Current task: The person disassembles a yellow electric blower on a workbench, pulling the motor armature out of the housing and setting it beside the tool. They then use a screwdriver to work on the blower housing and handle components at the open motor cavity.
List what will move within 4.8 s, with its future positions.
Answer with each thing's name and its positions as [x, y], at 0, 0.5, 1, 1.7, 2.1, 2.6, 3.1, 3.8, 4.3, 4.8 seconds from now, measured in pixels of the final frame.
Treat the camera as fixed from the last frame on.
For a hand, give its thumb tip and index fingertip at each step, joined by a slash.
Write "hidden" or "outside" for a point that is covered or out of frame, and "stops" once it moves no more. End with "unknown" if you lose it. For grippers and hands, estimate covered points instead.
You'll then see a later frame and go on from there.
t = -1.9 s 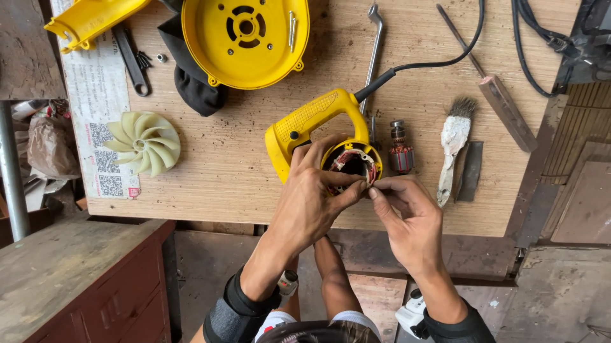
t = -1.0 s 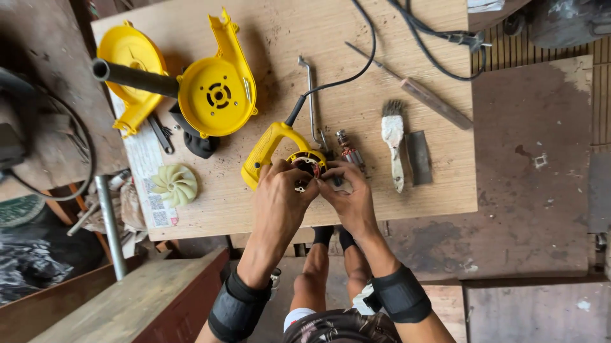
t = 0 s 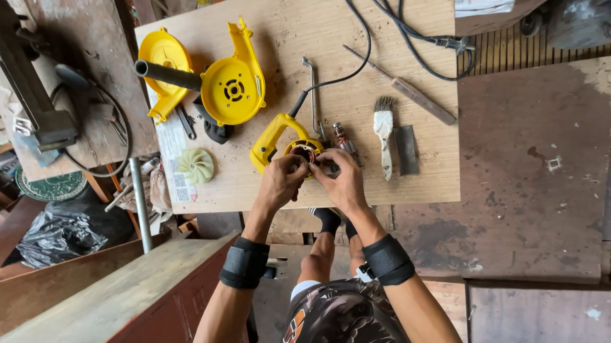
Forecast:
yellow blower motor housing with handle: [289, 150] [289, 146] [291, 146] [291, 146] [280, 151] [276, 153] [287, 156] [289, 152] stops
left hand: [307, 162]/[308, 165] [309, 163]/[307, 163] [313, 165]/[304, 160] [306, 163]/[305, 165] [299, 166]/[303, 162] stops
right hand: [313, 170]/[318, 159] [309, 166]/[319, 160] [310, 169]/[319, 163] [312, 168]/[321, 163] [306, 170]/[310, 165] [304, 169]/[307, 163] [310, 164]/[326, 166] [314, 163]/[327, 181] [315, 163]/[330, 168] [319, 160]/[337, 170]

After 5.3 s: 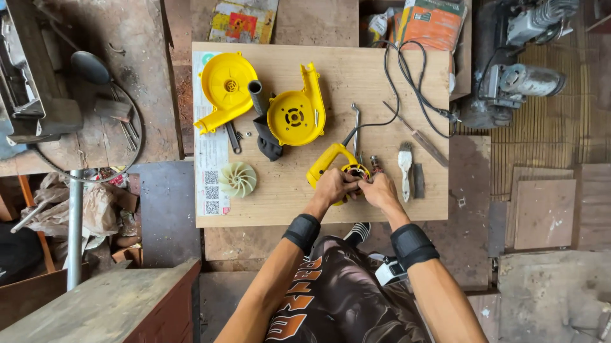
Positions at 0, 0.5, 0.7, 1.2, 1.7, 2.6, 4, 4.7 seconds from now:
left hand: [359, 183]/[361, 181] [361, 182]/[360, 181] [360, 181]/[360, 179] [359, 186]/[352, 175] [349, 180]/[341, 180] stops

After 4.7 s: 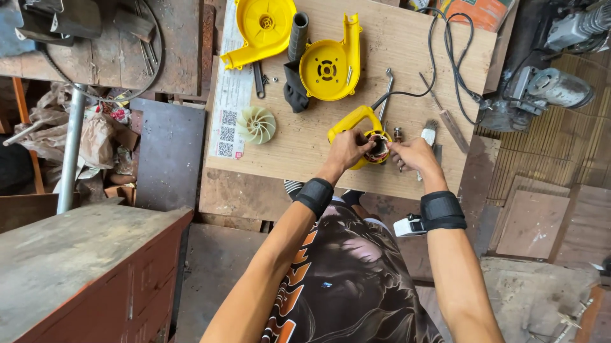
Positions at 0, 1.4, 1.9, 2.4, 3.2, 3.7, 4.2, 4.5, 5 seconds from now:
left hand: [374, 143]/[363, 141] [370, 142]/[367, 139] [378, 149]/[369, 142] [375, 148]/[367, 147] [398, 151]/[389, 152] [388, 148]/[379, 154] [390, 155]/[387, 150] [392, 158]/[387, 148] [395, 152]/[387, 149]
right hand: [390, 143]/[392, 154] [388, 148]/[391, 154] [381, 147]/[391, 153] [380, 147]/[390, 152] [399, 155]/[396, 148] [387, 156]/[389, 148] [382, 158]/[387, 149] [391, 156]/[392, 151] [397, 150]/[397, 148]

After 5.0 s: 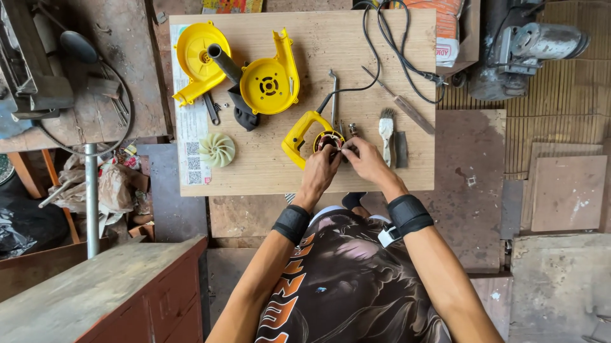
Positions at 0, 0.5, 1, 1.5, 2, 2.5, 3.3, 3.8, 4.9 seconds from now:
short black-handled screwdriver: hidden hidden hidden hidden hidden hidden hidden [346, 156] [354, 166]
left hand: [341, 153]/[334, 151] [338, 156]/[334, 154] [332, 161]/[326, 156] [333, 163]/[330, 156] [332, 162]/[328, 158] [333, 157]/[329, 149] [335, 160]/[330, 155] [336, 158]/[336, 148] [325, 161]/[323, 150]
right hand: [343, 150]/[346, 148] [340, 151]/[343, 149] [342, 152]/[343, 149] [334, 149]/[341, 150] [337, 150]/[339, 151] [335, 149]/[339, 149] [334, 155]/[344, 154] [359, 152]/[359, 145] [358, 178]/[365, 160]

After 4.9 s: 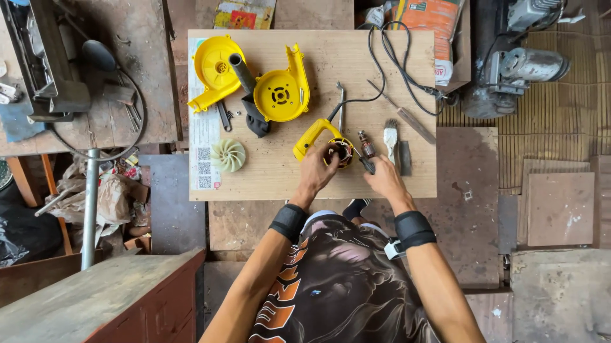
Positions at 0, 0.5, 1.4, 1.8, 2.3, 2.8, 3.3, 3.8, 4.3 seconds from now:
short black-handled screwdriver: [365, 161] [368, 168] [349, 151] stops
left hand: [336, 156]/[334, 147] [334, 170]/[319, 137] [346, 158]/[339, 123] [346, 157]/[343, 123] [346, 157]/[340, 124] [344, 160]/[340, 125] [341, 170]/[342, 125] stops
right hand: [367, 175]/[372, 158] [374, 178]/[379, 167] [346, 154]/[355, 153] [345, 151]/[354, 152] [343, 148]/[348, 149] [343, 149]/[347, 152] [350, 150]/[346, 161] [346, 154]/[347, 157] [346, 156]/[344, 160]

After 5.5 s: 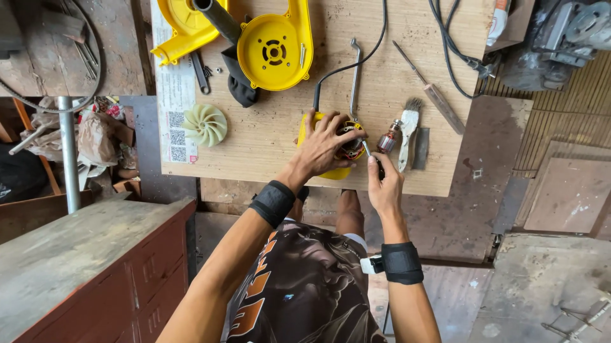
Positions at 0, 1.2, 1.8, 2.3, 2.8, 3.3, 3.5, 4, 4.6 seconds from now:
left hand: [354, 169]/[366, 134] [356, 145]/[366, 136] stops
right hand: [370, 158]/[372, 153] [377, 158]/[372, 158] [370, 161]/[370, 156] [366, 160]/[366, 159] [373, 160]/[372, 158] [369, 161]/[371, 155] [365, 161]/[366, 156] [368, 160]/[371, 156] [370, 155]/[383, 144]

